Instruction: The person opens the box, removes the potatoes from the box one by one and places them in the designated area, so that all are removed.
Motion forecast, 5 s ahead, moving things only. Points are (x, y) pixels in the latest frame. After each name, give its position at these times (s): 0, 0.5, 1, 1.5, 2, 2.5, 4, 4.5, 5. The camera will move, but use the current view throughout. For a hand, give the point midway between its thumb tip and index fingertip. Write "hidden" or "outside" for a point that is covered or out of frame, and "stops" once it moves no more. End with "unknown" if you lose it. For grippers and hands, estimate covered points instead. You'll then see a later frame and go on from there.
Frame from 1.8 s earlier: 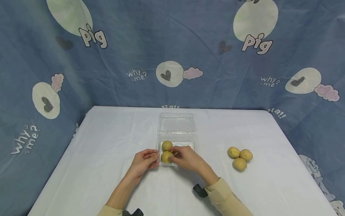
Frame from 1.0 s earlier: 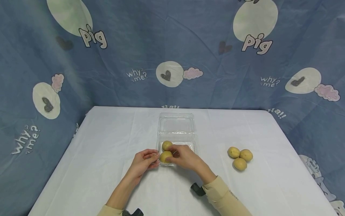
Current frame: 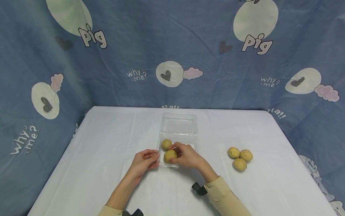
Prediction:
yellow potato: (170, 157) (172, 155) (173, 154) (175, 154) (179, 154) (181, 155) (189, 155) (193, 154) (196, 155)
right hand: (164, 155) (165, 153) (167, 152) (169, 152) (172, 152) (175, 153) (183, 153) (187, 153) (191, 154)

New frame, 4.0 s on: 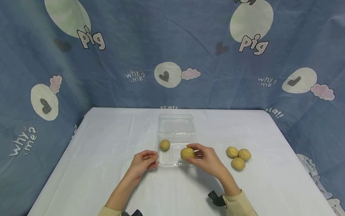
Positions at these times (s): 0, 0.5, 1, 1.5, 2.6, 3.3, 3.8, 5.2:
yellow potato: (188, 154) (191, 154) (195, 155) (197, 156) (207, 159) (214, 162) (216, 162) (222, 161)
right hand: (181, 153) (185, 152) (189, 154) (192, 154) (201, 158) (207, 161) (209, 161) (215, 157)

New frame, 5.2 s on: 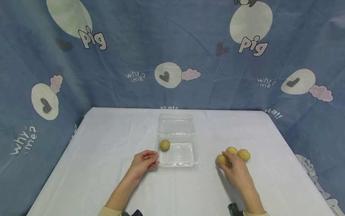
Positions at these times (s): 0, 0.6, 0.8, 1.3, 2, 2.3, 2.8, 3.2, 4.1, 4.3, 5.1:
right hand: (215, 157) (214, 159) (213, 160) (204, 163) (190, 158) (185, 155) (180, 152) (176, 149) (168, 144) (167, 143) (163, 143)

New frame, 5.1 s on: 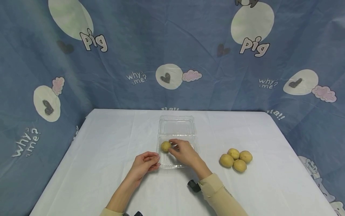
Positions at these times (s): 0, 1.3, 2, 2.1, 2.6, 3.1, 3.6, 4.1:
yellow potato: (166, 147) (166, 149) (168, 150) (169, 150) (170, 150) (173, 150) (177, 151) (181, 153)
right hand: (164, 145) (161, 148) (162, 149) (162, 149) (164, 148) (167, 149) (170, 150) (174, 152)

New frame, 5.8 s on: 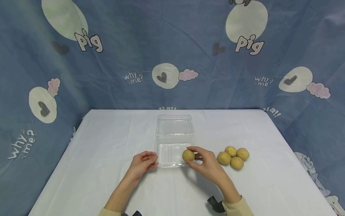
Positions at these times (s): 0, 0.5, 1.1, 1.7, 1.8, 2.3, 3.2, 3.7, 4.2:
yellow potato: (188, 156) (193, 158) (200, 161) (206, 165) (208, 167) (218, 169) (228, 171) (228, 171) hidden
right hand: (182, 155) (187, 157) (194, 161) (199, 165) (201, 166) (211, 168) (222, 170) (222, 169) unknown

